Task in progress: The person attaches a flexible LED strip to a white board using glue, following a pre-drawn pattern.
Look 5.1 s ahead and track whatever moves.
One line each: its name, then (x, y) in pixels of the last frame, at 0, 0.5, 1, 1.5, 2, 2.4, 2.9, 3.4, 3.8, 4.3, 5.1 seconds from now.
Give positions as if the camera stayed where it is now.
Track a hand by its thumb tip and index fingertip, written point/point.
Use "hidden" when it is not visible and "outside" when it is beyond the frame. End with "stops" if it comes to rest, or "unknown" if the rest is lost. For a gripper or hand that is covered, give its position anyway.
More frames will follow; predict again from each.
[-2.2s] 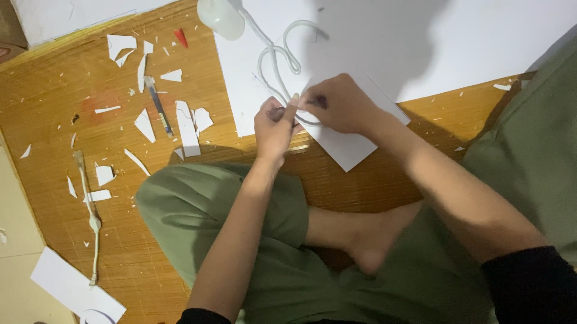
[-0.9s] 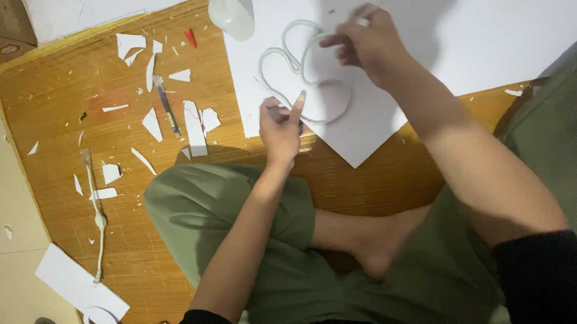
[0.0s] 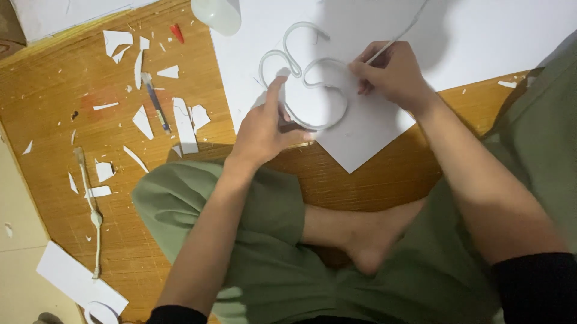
white flexible LED strip: (307, 85) (310, 87) (305, 96) stops
left hand: (307, 133)/(284, 76) (312, 138)/(305, 82) (309, 132)/(302, 95) (309, 133)/(299, 108) (309, 124)/(296, 114) (301, 112)/(294, 117) (301, 110)/(292, 119) (301, 110)/(296, 114) (300, 108)/(289, 102) (301, 108)/(294, 93) (303, 106)/(293, 98)
right hand: (353, 69)/(354, 71) (360, 63)/(369, 65) (347, 78)/(350, 80) (341, 67)/(347, 69) (360, 53)/(394, 25) (341, 64)/(356, 57) (343, 83)/(349, 80) (331, 100)/(348, 84) (329, 94)/(331, 86) (327, 92)/(334, 96) (326, 92)/(339, 88)

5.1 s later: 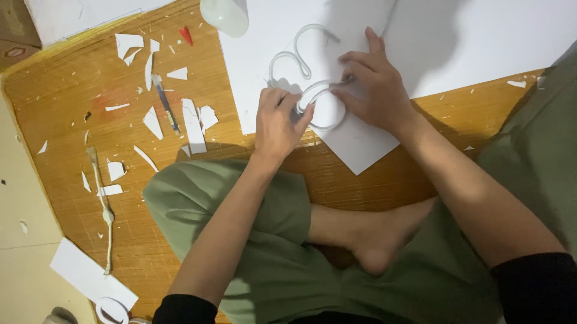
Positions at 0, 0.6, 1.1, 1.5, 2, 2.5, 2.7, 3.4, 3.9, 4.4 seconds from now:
white flexible LED strip: (311, 94) (310, 94) (312, 94) (313, 92) (316, 91) (317, 88) (319, 85) (319, 83) (315, 87) (314, 93)
left hand: (310, 104)/(300, 96) (309, 104)/(301, 104) (311, 103)/(298, 105) (310, 106)/(298, 87) (311, 102)/(302, 90) (309, 103)/(308, 90) stops
right hand: (334, 90)/(346, 86) (341, 80)/(347, 82) (332, 93)/(336, 85) (329, 89)/(328, 88) (327, 91)/(326, 90) (343, 75)/(345, 73) (355, 68)/(361, 60) (352, 62)/(359, 60) (325, 88)/(320, 83) (321, 93)/(319, 92)

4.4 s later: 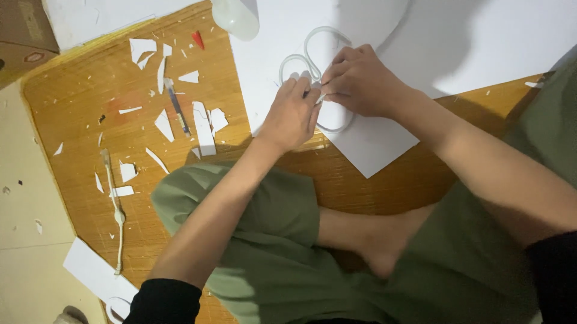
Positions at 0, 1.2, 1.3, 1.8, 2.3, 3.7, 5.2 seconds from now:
white flexible LED strip: (322, 95) (315, 97) (315, 97) (309, 99) stops
translucent glue bottle: (235, 18) (232, 20) (250, 56) (303, 173) (278, 164) (277, 144) (281, 168)
left hand: (318, 103)/(319, 89) (257, 25)/(226, 4) (270, 68)/(243, 37) (317, 162)/(294, 153) (298, 159)/(261, 142) (290, 146)/(262, 115) (298, 163)/(264, 143)
right hand: (329, 95)/(328, 94) (327, 91)/(322, 92) stops

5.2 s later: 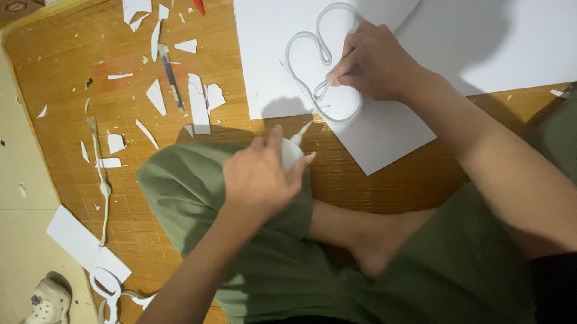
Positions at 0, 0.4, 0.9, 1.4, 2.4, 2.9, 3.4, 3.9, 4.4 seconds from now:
translucent glue bottle: (288, 157) (314, 173) (321, 161) (337, 154) (335, 153) (323, 157) (309, 169) (244, 34) (249, 38)
left hand: (307, 154)/(271, 129) (316, 140)/(321, 168) (309, 124)/(335, 151) (330, 119)/(350, 145) (333, 119)/(347, 140) (307, 125)/(333, 139) (312, 151)/(309, 150) (262, 44)/(225, 23) (307, 108)/(297, 85)

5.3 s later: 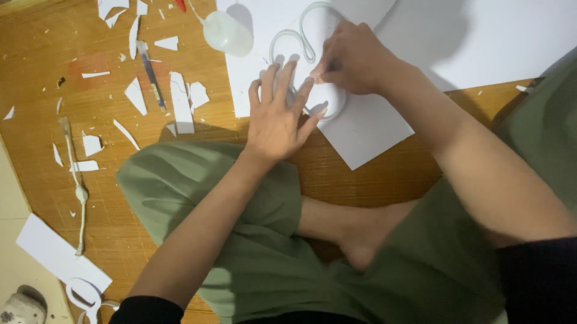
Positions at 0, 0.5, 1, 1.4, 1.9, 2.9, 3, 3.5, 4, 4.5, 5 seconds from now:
white flexible LED strip: (312, 81) (310, 83) (316, 77) (321, 76) (322, 79) (320, 78) (319, 77) (313, 69) (307, 78) stops
translucent glue bottle: (228, 34) (228, 34) (228, 34) (228, 34) (228, 34) (228, 34) (228, 34) (228, 34) (226, 36) (252, 103) (251, 126)
left hand: (322, 109)/(308, 78) (321, 107)/(308, 79) (318, 113)/(308, 85) (318, 112)/(311, 87) (312, 87)/(308, 88) (311, 85)/(310, 83) (311, 85)/(310, 84) (298, 78)/(293, 66) (241, 52)/(201, 29) (268, 110)/(233, 96) (261, 134)/(241, 110)
right hand: (323, 76)/(325, 73) (325, 76)/(323, 77) (344, 101)/(344, 69) (342, 97)/(343, 80) (340, 96)/(344, 82) (353, 64)/(347, 46) (346, 63)/(346, 48) (340, 69)/(334, 59) (343, 61)/(332, 55) stops

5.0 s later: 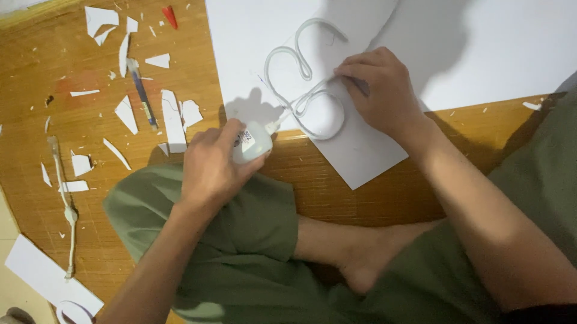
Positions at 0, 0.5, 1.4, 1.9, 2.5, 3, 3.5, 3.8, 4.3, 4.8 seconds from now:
white flexible LED strip: (307, 96) (306, 98) (308, 98) (309, 99) (308, 99) (308, 98) (311, 101) (314, 101) (324, 94) (322, 95)
translucent glue bottle: (251, 143) (260, 133) (259, 137) (262, 135) (265, 136) (253, 135) (224, 45) (231, 49) stops
left hand: (261, 153)/(240, 128) (269, 142)/(252, 117) (263, 146)/(258, 113) (263, 146)/(260, 111) (268, 143)/(263, 111) (268, 143)/(240, 114) (246, 55)/(205, 30) (240, 66)/(186, 55) (319, 108)/(321, 98) (314, 105)/(318, 96)
right hand: (344, 78)/(337, 73) (344, 79)/(337, 73) (344, 78)/(337, 73) (347, 78)/(337, 73) (347, 79)/(336, 74) (347, 80)/(338, 74) (332, 91)/(343, 84) (333, 89)/(345, 87) (332, 85)/(352, 94) (330, 86)/(352, 95)

